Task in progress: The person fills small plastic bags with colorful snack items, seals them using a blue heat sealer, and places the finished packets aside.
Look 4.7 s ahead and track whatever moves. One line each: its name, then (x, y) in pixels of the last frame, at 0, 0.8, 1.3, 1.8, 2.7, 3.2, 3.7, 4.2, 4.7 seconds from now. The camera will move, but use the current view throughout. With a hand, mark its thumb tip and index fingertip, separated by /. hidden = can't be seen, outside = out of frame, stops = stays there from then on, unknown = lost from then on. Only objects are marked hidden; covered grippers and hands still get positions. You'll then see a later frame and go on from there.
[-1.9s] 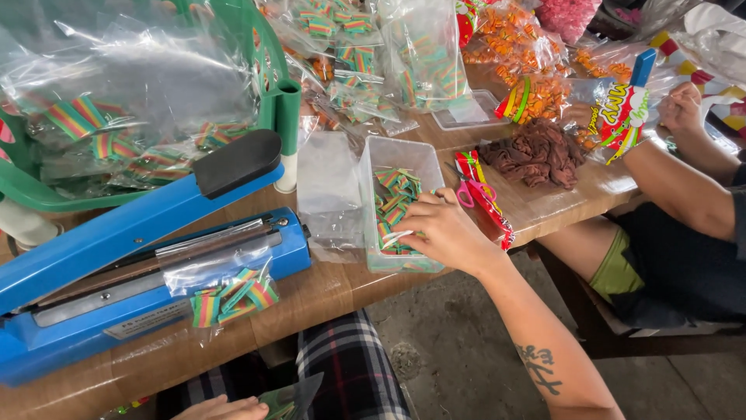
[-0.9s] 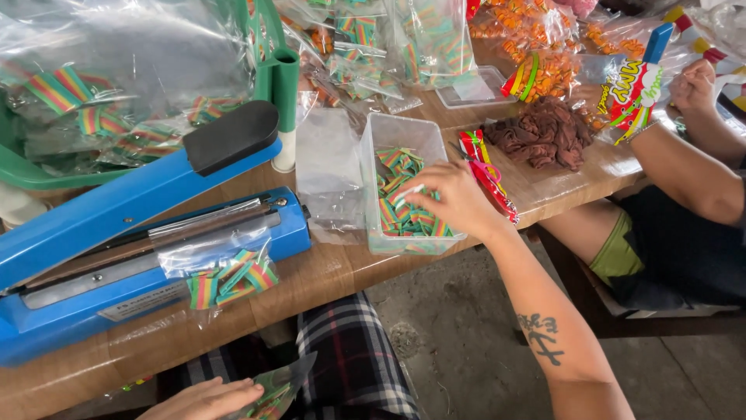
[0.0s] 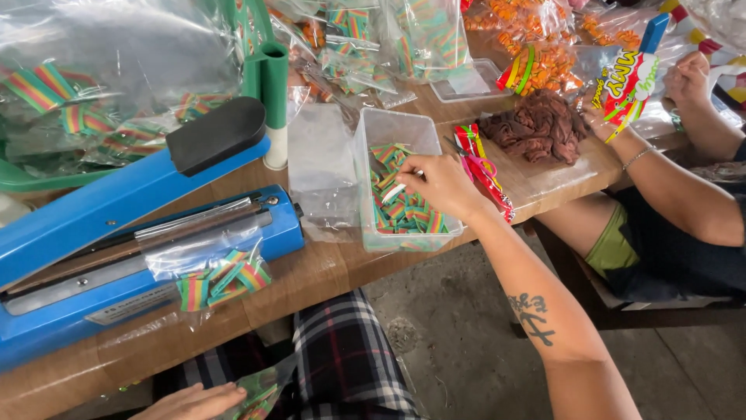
small white tongs: (400, 188) (391, 201) (393, 191) (396, 262) (398, 199) (385, 205) (385, 210) (397, 195) (446, 182)
small clear bag of rainbow candy: (263, 388) (261, 384) (262, 381) (339, 330) (318, 339) (317, 352) (323, 352) (325, 347) (371, 301)
left hand: outside/(246, 387) outside/(248, 389) outside/(247, 387) (341, 366)/(339, 356) (310, 373)/(313, 370) (296, 411)/(320, 378) (307, 414)/(322, 379) (318, 396)/(327, 376) (373, 338)/(368, 338)
right hand: (398, 178)/(401, 185) (387, 194)/(389, 198) (389, 190)/(390, 176) (394, 258)/(410, 241) (402, 192)/(394, 200) (392, 194)/(385, 209) (386, 206)/(384, 211) (397, 192)/(392, 196) (450, 177)/(438, 180)

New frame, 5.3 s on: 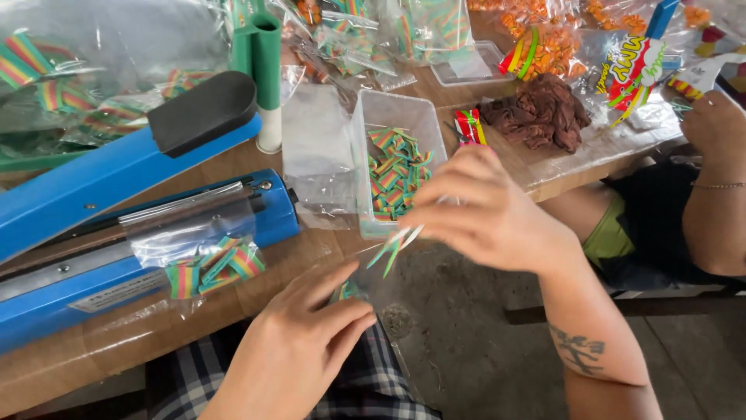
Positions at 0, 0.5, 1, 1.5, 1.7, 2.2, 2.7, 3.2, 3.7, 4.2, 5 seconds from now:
small white tongs: (414, 231) (395, 216) (395, 238) (383, 195) (378, 202) (376, 196) (431, 155) (389, 242) (360, 157) stops
small clear bag of rainbow candy: (353, 283) (360, 252) (357, 257) (308, 290) (314, 289) (314, 291) (349, 271) (358, 272) (296, 331) (217, 365) (161, 332)
rainbow striped candy piece: (388, 251) (374, 231) (356, 258) hidden hidden hidden hidden hidden hidden hidden hidden
rainbow striped candy piece: hidden hidden hidden hidden hidden hidden (415, 168) (359, 260) hidden hidden hidden
left hand: (369, 318)/(361, 320) (378, 276)/(376, 277) (380, 286)/(378, 283) (313, 321)/(317, 314) (313, 324)/(317, 315) (319, 326)/(324, 315) (359, 304)/(355, 300) (378, 295)/(371, 296) (298, 374)/(297, 364) (234, 406)/(229, 386) (140, 304)/(130, 313)
right hand: (417, 227)/(402, 219) (406, 213)/(392, 209) (403, 241)/(388, 230) (388, 192)/(377, 193) (379, 193)/(372, 203) (371, 202)/(371, 207) (427, 156)/(419, 160) (397, 246)/(381, 224) (343, 180)/(335, 152) (224, 180)/(227, 188) outside

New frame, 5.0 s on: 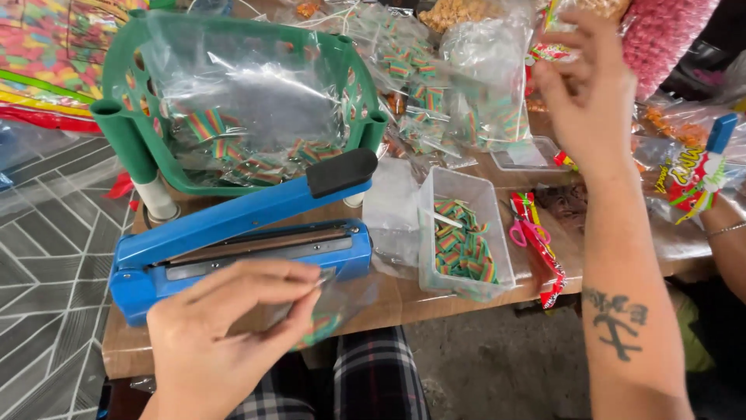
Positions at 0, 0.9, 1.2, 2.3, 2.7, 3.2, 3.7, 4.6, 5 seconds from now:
small clear bag of rainbow candy: (326, 309) (341, 273) (340, 279) (309, 269) stops
left hand: (315, 289)/(315, 292) (292, 289)/(307, 272) (298, 291)/(301, 265) (280, 267)/(277, 250) (260, 181)/(268, 175) (302, 248)/(302, 232) (310, 252)/(292, 226) (277, 235)/(283, 229) (291, 227)/(289, 235)
right hand: (539, 75)/(542, 59) (438, 260)/(418, 248) (428, 262)/(411, 248) (338, 246)/(337, 251) (331, 233)/(326, 233) (332, 230)/(324, 227) (330, 225)/(331, 222) (328, 229)/(333, 225) (334, 226)/(336, 217)

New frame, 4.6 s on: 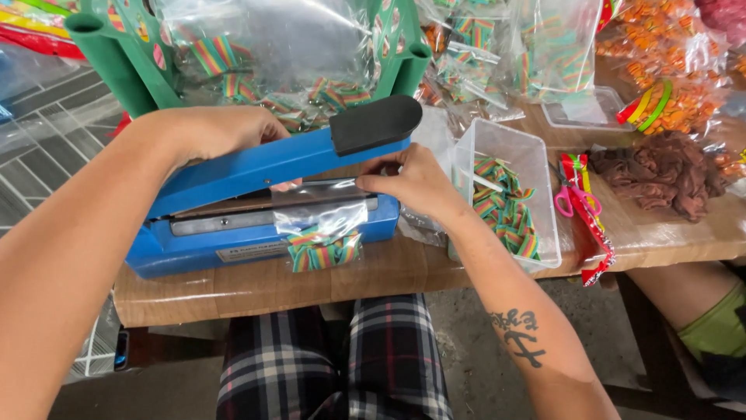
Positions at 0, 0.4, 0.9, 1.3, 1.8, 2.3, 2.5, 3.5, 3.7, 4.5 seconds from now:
blue heat sealer: (262, 201) (262, 201) (266, 202) (267, 217) (258, 214) stops
left hand: (291, 188)/(299, 181) (307, 180)/(305, 189) (290, 185)/(294, 188) (282, 185)/(302, 189) (382, 132)/(362, 160) (382, 136)/(356, 182) stops
right hand: (350, 183)/(356, 179) (357, 181)/(359, 169) (402, 120)/(377, 117) (408, 159)/(381, 149) (411, 162)/(384, 147) (410, 164)/(384, 149) (411, 162)/(383, 149) (413, 160)/(386, 145) stops

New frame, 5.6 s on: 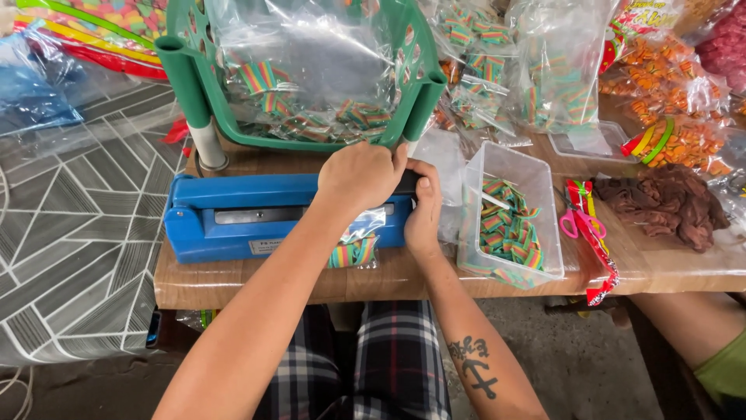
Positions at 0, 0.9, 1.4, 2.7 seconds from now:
blue heat sealer: (289, 216) (292, 212) (287, 210) (308, 195)
left hand: (404, 151)/(376, 192) (174, 221)/(168, 187) (170, 226)/(161, 192) (272, 68)/(245, 36)
right hand: (432, 175)/(408, 161) (432, 169)/(404, 157) (428, 160)/(401, 149) (423, 212)/(421, 194)

